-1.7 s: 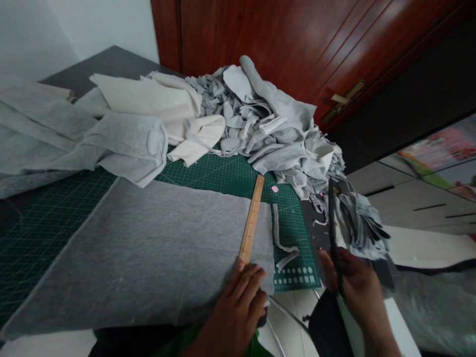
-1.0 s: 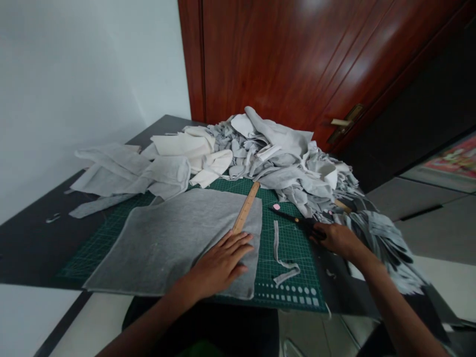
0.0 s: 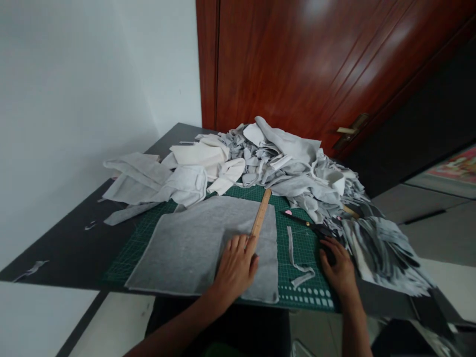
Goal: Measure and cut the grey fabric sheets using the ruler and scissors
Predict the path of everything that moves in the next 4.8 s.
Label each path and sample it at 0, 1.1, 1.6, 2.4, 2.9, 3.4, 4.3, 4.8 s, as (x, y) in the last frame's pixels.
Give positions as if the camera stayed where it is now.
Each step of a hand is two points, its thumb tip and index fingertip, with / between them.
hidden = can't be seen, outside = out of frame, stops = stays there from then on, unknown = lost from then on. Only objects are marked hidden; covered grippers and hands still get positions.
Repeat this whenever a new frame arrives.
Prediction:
wooden ruler: (260, 218) (266, 234) (235, 209) (246, 210) (249, 203) (250, 199) (244, 214) (247, 211)
grey fabric sheet: (210, 246) (210, 246) (210, 246) (210, 246) (233, 250) (234, 243) (240, 256) (241, 257)
left hand: (254, 255)/(257, 242) (251, 252)/(243, 254) unknown
right hand: (319, 251)/(318, 243) (294, 230)/(290, 214) (260, 213)/(255, 208) (264, 216)/(260, 213) (264, 211)/(261, 206) (266, 206)/(264, 202) (275, 220)/(270, 213) (281, 218)/(277, 213)

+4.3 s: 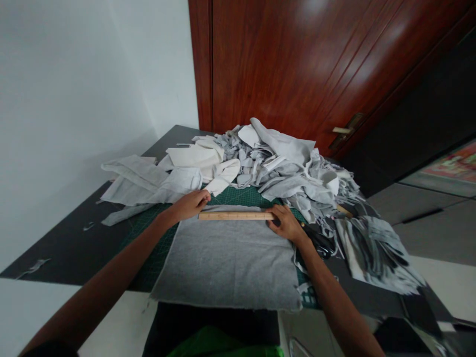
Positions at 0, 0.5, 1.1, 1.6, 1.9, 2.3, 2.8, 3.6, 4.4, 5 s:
wooden ruler: (238, 215) (241, 212) (254, 194) (257, 192) (255, 173) (244, 235) (261, 243) (247, 259) (252, 263) (252, 270)
grey fabric sheet: (232, 256) (233, 257) (234, 246) (233, 243) (232, 233) stops
left hand: (205, 202)/(207, 204) (205, 209)/(206, 208) (198, 193)/(207, 193) (229, 227)/(239, 216) (227, 218)/(237, 209) (225, 216)/(235, 208) (220, 219)/(227, 215) (214, 262)/(218, 250) (209, 261)/(217, 251) (207, 269)/(214, 260)
right hand: (268, 221)/(264, 214) (273, 219)/(270, 214) (282, 213)/(278, 208) (284, 213)/(282, 216) (280, 216)/(277, 218) (279, 253)/(277, 250) (298, 259)/(292, 251) (283, 272)/(279, 261) (295, 276)/(291, 266) (296, 280)/(293, 273)

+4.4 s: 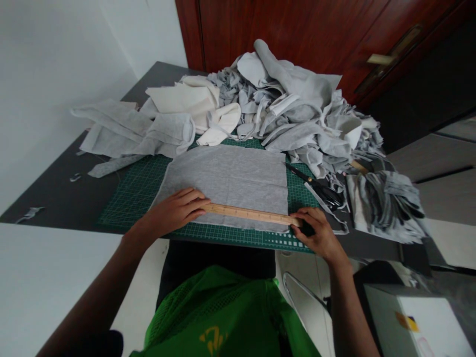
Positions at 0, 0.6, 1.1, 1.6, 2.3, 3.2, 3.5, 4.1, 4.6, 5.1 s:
left hand: (203, 212)/(212, 204) (202, 219)/(210, 211) (201, 219)/(209, 213) (199, 219)/(206, 215) (200, 218)/(205, 215) (201, 219)/(205, 215) (200, 219)/(206, 214) (228, 204)/(234, 199) (229, 204)/(236, 198) (226, 204)/(233, 206)
right hand: (293, 226)/(290, 217) (293, 230)/(291, 223) (293, 230)/(291, 223) (290, 229)/(289, 222) (293, 229)/(290, 223) (292, 231)/(290, 224) (294, 231)/(291, 224) (293, 210)/(281, 205) (289, 208)/(275, 206) (286, 208)/(277, 208)

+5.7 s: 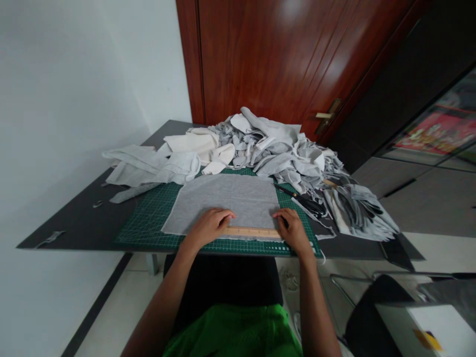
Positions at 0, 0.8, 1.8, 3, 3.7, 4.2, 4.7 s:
left hand: (230, 217)/(235, 220) (229, 222)/(240, 216) (230, 225)/(240, 218) (239, 240)/(242, 236) (239, 239)/(245, 234) (226, 237)/(233, 219) (237, 235)/(242, 234)
right hand: (280, 218)/(273, 218) (273, 222)/(267, 217) (262, 190)/(256, 188) (280, 189)/(279, 189) (283, 193)/(283, 194) stops

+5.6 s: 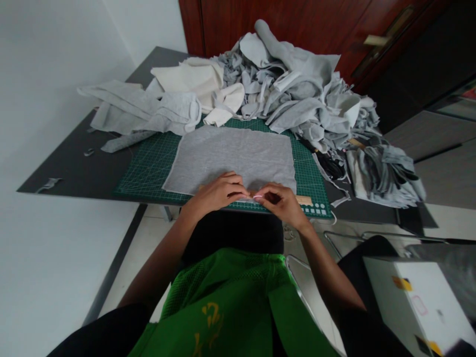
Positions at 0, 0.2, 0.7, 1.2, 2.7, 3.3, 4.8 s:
pink tailor's chalk: (257, 196) (256, 198) (257, 198) (261, 198) (284, 200) (293, 200) (260, 193)
left hand: (246, 195)/(248, 199) (246, 195)/(248, 199) (246, 197)/(249, 200) (245, 197)/(250, 201) (245, 196)/(248, 200) (244, 196)/(247, 200) (224, 198)/(234, 196)
right hand: (254, 199)/(254, 199) (253, 200)/(253, 201) (254, 200)/(253, 202) (257, 200)/(258, 203) (280, 203)/(281, 204) (290, 204)/(291, 205) (257, 195)/(257, 198)

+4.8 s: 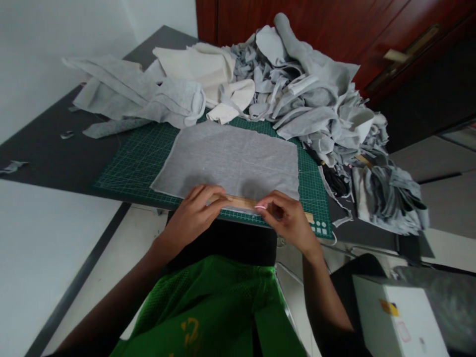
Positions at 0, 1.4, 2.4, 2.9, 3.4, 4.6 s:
wooden ruler: (251, 205) (237, 204) (218, 200) (257, 209) (257, 208) (239, 205)
pink tailor's chalk: (261, 207) (242, 208) (224, 205) (197, 201) (199, 202) (250, 200)
left hand: (220, 207)/(231, 205) (203, 212)/(217, 200) (195, 211)/(197, 190) (190, 211)/(193, 196) (192, 210)/(198, 198) (191, 209)/(200, 204)
right hand: (258, 209)/(257, 212) (242, 210)/(239, 214) (223, 207)/(220, 210) (196, 202)/(193, 206) (198, 203)/(196, 205) (245, 202)/(246, 204)

